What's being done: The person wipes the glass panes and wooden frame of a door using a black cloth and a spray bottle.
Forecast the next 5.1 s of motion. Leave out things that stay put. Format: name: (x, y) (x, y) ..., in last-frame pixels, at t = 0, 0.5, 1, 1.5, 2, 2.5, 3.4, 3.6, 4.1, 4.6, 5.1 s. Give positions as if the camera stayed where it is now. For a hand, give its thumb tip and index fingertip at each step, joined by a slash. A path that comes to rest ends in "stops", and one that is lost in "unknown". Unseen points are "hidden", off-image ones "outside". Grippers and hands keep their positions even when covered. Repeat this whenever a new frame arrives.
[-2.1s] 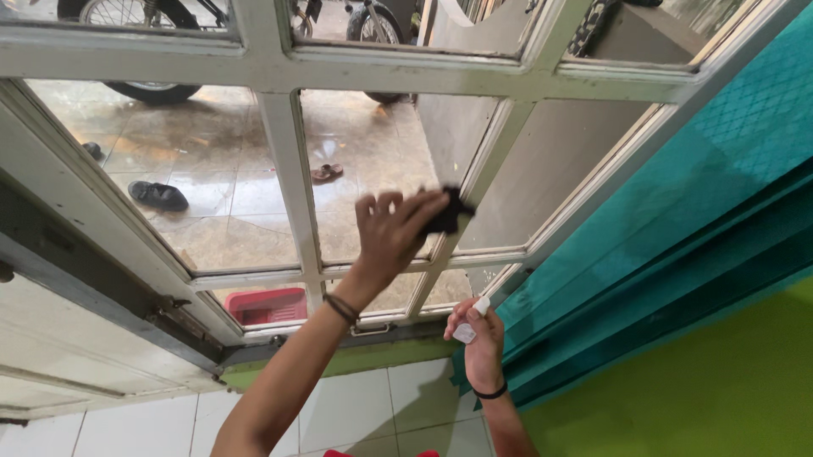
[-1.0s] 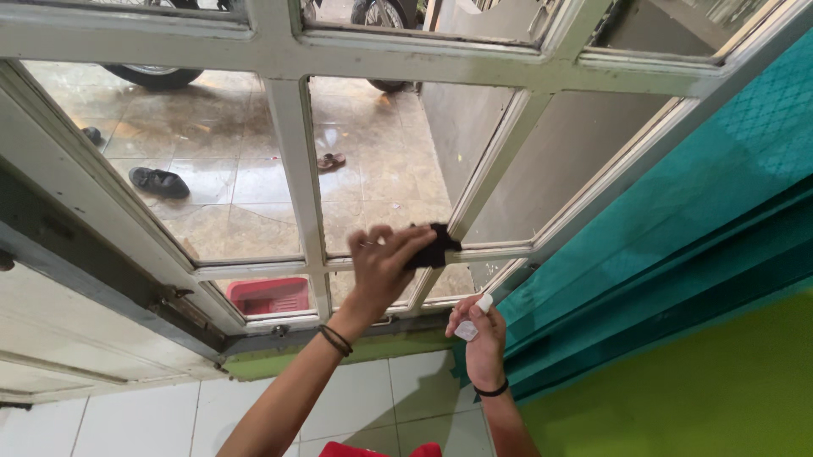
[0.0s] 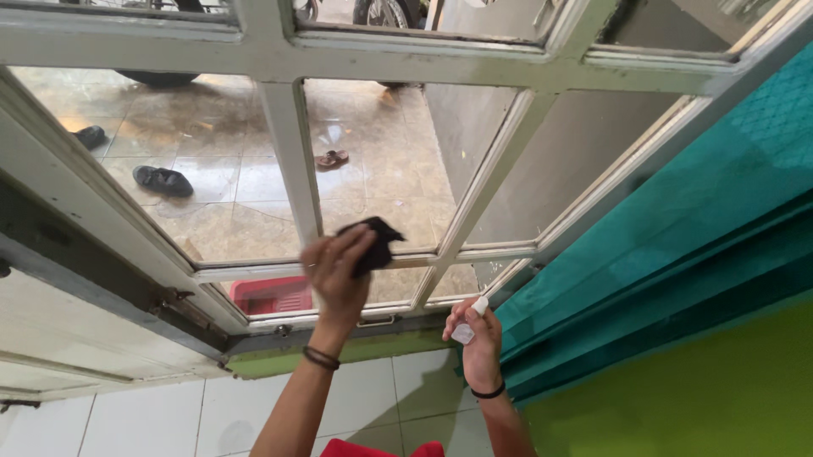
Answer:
black cloth: (370, 245) (353, 252) (407, 254) (402, 257) (347, 256) (351, 272) (346, 263) (360, 263) (437, 255) (433, 262) (413, 309)
small clear spray bottle: (469, 324) (459, 326) (457, 331) (462, 338) (459, 339) (463, 342) (447, 345) (443, 344) (452, 347) (463, 350) (437, 321)
left hand: (374, 247)/(372, 235) (352, 249)/(347, 242) (407, 257)/(405, 244) (389, 267)/(410, 250) (330, 277)/(340, 263) (342, 289)/(344, 263) (350, 276)/(334, 259) (360, 277)/(351, 256) (428, 268)/(429, 250) (438, 271)/(429, 252) (411, 316)/(404, 294)
right hand: (472, 311)/(461, 314) (459, 313)/(449, 318) (458, 317)/(448, 322) (465, 325)/(454, 329) (461, 325)/(451, 329) (465, 329)/(456, 333) (450, 331)/(440, 337) (444, 330)/(433, 338) (455, 332)/(445, 338) (467, 337)/(457, 341) (445, 315)/(454, 293)

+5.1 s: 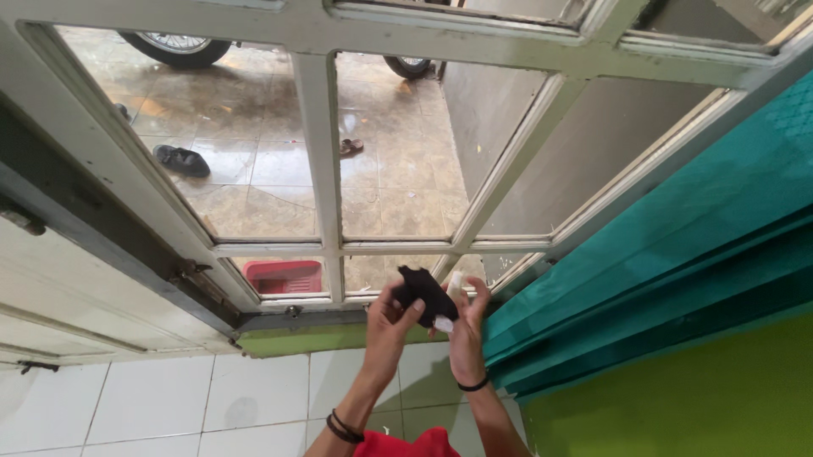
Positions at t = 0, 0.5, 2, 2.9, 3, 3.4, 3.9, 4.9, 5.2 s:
black cloth: (424, 296) (415, 303) (477, 190) (363, 247) (362, 248) (367, 161) (466, 102) (437, 245) (498, 168)
small clear spray bottle: (447, 308) (426, 282) (348, 310) (329, 309) (326, 310) (334, 311) (333, 310) (324, 286) (320, 289)
left hand: (422, 302)/(416, 281) (417, 312)/(410, 300) (340, 290)/(357, 290) (317, 291)/(336, 288) (313, 291)/(332, 288) (322, 292)/(342, 289) (322, 290)/(341, 287) (314, 268)/(333, 269) (308, 272)/(329, 271)
right hand: (455, 303)/(465, 282) (439, 305)/(424, 286) (446, 208)/(486, 180) (375, 254)/(363, 243) (375, 254)/(361, 243) (372, 169)/(368, 154) (459, 119)/(469, 85) (440, 254)/(437, 242) (492, 185)/(504, 166)

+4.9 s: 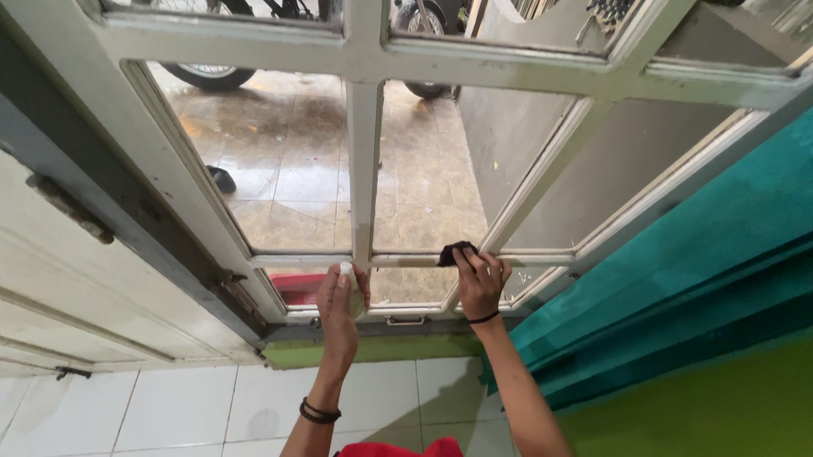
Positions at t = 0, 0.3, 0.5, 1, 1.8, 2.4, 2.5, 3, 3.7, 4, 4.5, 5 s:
black cloth: (457, 254) (521, 179) (503, 131) (397, 178) (387, 256) (421, 117) (418, 155) (392, 255) (420, 197) (397, 252) (498, 108) (412, 237)
small clear spray bottle: (353, 292) (350, 295) (347, 298) (338, 292) (339, 297) (341, 298) (340, 298) (343, 302) (351, 254) (364, 210) (368, 189) (372, 195)
left hand: (344, 275)/(361, 275) (339, 278)/(358, 278) (335, 280)/(355, 280) (327, 275)/(346, 275) (327, 280)/(346, 278) (329, 282)/(347, 281) (329, 283)/(348, 282) (330, 286)/(351, 284) (344, 241)/(362, 245) (359, 194)/(372, 199) (366, 180)/(381, 179) (371, 190)/(385, 189)
right hand: (461, 263)/(458, 251) (515, 195)/(527, 177) (495, 149)/(511, 126) (417, 184)/(399, 167) (395, 265)/(383, 250) (430, 130)/(424, 114) (430, 168)/(419, 154) (407, 269)/(389, 253) (422, 199)/(419, 188) (413, 262)/(397, 250) (505, 136)/(507, 118) (419, 243)/(407, 235)

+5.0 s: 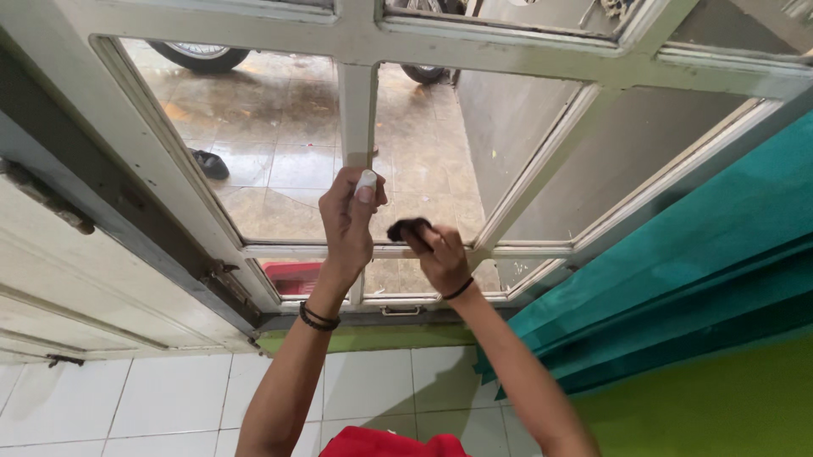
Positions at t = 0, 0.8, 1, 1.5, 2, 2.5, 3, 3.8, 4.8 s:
black cloth: (409, 231) (506, 128) (498, 128) (429, 248) (542, 113) (471, 216) (461, 236) (463, 236) (464, 187)
small clear spray bottle: (367, 189) (368, 189) (369, 194) (366, 225) (373, 200) (374, 201) (375, 197) (371, 204) (372, 213)
left hand: (366, 184)/(381, 183) (367, 186)/(381, 181) (367, 191)/(381, 189) (366, 220)/(377, 222) (371, 199)/(384, 197) (375, 198)/(384, 196) (375, 196)/(385, 194) (373, 202)/(384, 203) (371, 211)/(384, 211)
right hand: (416, 238)/(403, 229) (507, 153)/(513, 142) (497, 144)/(498, 130) (442, 261)/(429, 249) (541, 140)/(548, 124) (482, 230)/(472, 218) (472, 249)/(462, 238) (472, 247)/(467, 234) (469, 199)/(465, 187)

